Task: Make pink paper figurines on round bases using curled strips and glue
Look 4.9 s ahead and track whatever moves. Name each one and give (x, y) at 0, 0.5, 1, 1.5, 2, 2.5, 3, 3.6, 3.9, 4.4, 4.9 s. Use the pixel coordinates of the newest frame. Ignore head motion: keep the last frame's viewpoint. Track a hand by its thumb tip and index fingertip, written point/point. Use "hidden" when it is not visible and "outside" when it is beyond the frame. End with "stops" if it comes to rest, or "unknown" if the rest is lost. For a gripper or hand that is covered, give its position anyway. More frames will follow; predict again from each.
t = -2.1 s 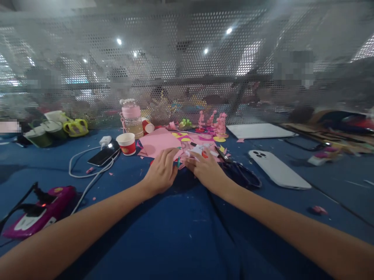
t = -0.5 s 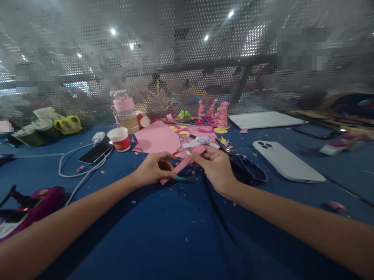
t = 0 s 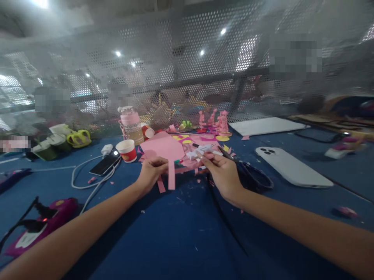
pink paper strip: (171, 171) (167, 170) (171, 171) (169, 178) (183, 169) (187, 181) (184, 176) (187, 181) (186, 173) (191, 164) (187, 168)
left hand: (176, 165)/(171, 165) (165, 157)/(166, 158) (167, 156)/(176, 156) (183, 178)/(182, 178) (175, 175)/(173, 173) (179, 169)/(176, 177) (189, 177)/(185, 188) (191, 177)/(182, 181) (179, 171)/(173, 171) (178, 174)/(182, 163) (179, 171)/(186, 170)
right hand: (198, 155)/(198, 158) (191, 165)/(189, 170) (185, 166)/(180, 176) (186, 169)/(189, 171) (196, 155)/(198, 161) (190, 163)/(184, 163) (188, 181)/(189, 188) (188, 166)/(192, 177) (190, 165)/(190, 171) (195, 159)/(194, 163) (192, 165)/(192, 171)

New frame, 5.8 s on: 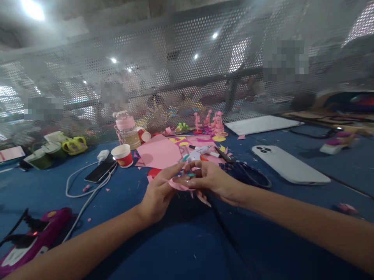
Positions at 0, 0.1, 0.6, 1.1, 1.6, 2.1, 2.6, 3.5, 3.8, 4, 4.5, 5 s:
pink paper strip: (180, 184) (176, 183) (185, 181) (188, 187) (191, 186) (191, 169) (188, 168) (181, 171) (182, 177) (181, 175) (183, 175) (188, 176)
left hand: (181, 185)/(194, 177) (179, 184)/(191, 177) (187, 187)/(191, 187) (186, 187)/(184, 190) (178, 177)/(177, 182) (179, 177)/(179, 182) (178, 178)/(178, 182) (170, 174)/(171, 179) (168, 175)/(170, 179) (170, 175)/(171, 178) (178, 188)/(182, 161) (185, 180)/(183, 172)
right hand: (183, 182)/(187, 172) (183, 182)/(188, 172) (184, 177)/(187, 157) (181, 177)/(183, 184) (195, 182)/(180, 179) (192, 156)/(192, 159) (199, 149)/(204, 155) (190, 164)/(198, 170) (183, 185)/(190, 181) (184, 181)/(190, 186) (182, 181)/(185, 185) (180, 190)/(190, 194)

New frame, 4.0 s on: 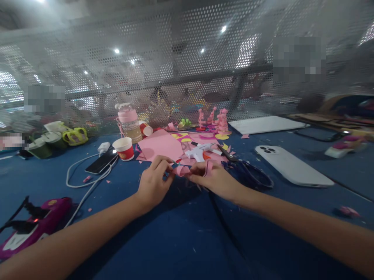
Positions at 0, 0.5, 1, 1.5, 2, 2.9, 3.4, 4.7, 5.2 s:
pink paper strip: (183, 170) (185, 170) (190, 172) (190, 185) (202, 214) (219, 203) (217, 202) (212, 200) (212, 198)
left hand: (171, 170)/(172, 173) (179, 183)/(184, 156) (187, 176)/(185, 167) (181, 170)/(179, 161) (189, 182)/(186, 169) (186, 170)/(179, 183) (182, 169)/(183, 168) (179, 170)/(179, 163) (181, 170)/(181, 164)
right hand: (186, 177)/(191, 181) (183, 177)/(186, 180) (181, 185)/(191, 189) (181, 181)/(179, 192) (175, 185)/(177, 181) (183, 165)/(186, 179) (181, 172)/(178, 177) (184, 185)/(188, 193) (184, 183)/(189, 191)

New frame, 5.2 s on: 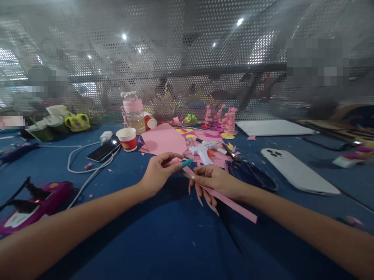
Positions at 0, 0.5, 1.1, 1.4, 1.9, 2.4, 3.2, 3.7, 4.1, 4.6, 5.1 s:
pink paper strip: (216, 194) (215, 193) (211, 209) (212, 209) (201, 217) (196, 220) (209, 212) (208, 210) (203, 215) (205, 216) (210, 213)
left hand: (185, 164)/(185, 158) (182, 161)/(179, 156) (185, 165)/(185, 158) (185, 165)/(185, 159) (194, 182)/(188, 163) (193, 178)/(187, 161) (189, 167)/(188, 163) (188, 166)/(189, 162) (187, 168)/(185, 162) (188, 168)/(181, 166) (186, 161)/(180, 173)
right hand: (189, 177)/(192, 185) (190, 176)/(195, 185) (185, 190)/(191, 195) (190, 181)/(191, 191) (187, 175)/(198, 184) (192, 167)/(195, 182) (183, 185)/(193, 190) (183, 190)/(199, 193) (184, 180)/(199, 188) (184, 183)/(192, 188) (184, 177)/(187, 182)

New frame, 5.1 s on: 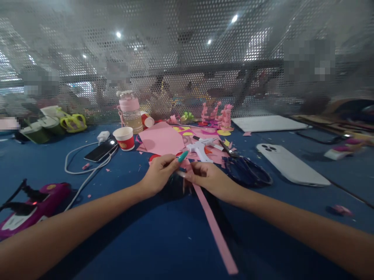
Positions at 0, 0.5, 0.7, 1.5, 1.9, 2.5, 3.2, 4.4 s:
pink paper strip: (207, 208) (217, 204) (216, 203) (221, 205) (221, 203) (224, 200) (222, 198) (217, 206)
left hand: (183, 159)/(177, 171) (179, 157)/(175, 168) (180, 156)/(175, 168) (183, 162)/(175, 172) (181, 156)/(185, 162) (190, 164)/(192, 162) (186, 166)/(186, 160) (185, 165)/(183, 154)
right hand: (180, 174)/(184, 179) (181, 171)/(182, 169) (182, 171)/(183, 169) (183, 167)/(188, 174) (184, 166)/(185, 174) (187, 165)/(182, 174) (188, 160)/(183, 170) (188, 163)/(192, 174)

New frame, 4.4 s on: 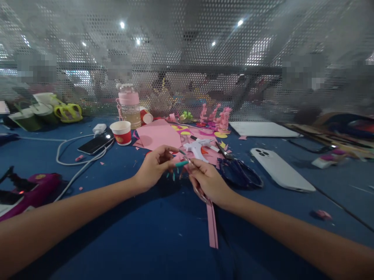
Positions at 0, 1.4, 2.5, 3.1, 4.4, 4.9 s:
left hand: (181, 163)/(180, 153) (175, 155)/(172, 166) (180, 163)/(188, 151) (174, 155)/(169, 161) (169, 153)/(166, 168) (168, 150)/(165, 166)
right hand: (185, 162)/(187, 173) (188, 160)/(183, 152) (185, 163)/(177, 156) (185, 165)/(175, 158) (189, 165)/(192, 181) (188, 166)/(191, 181)

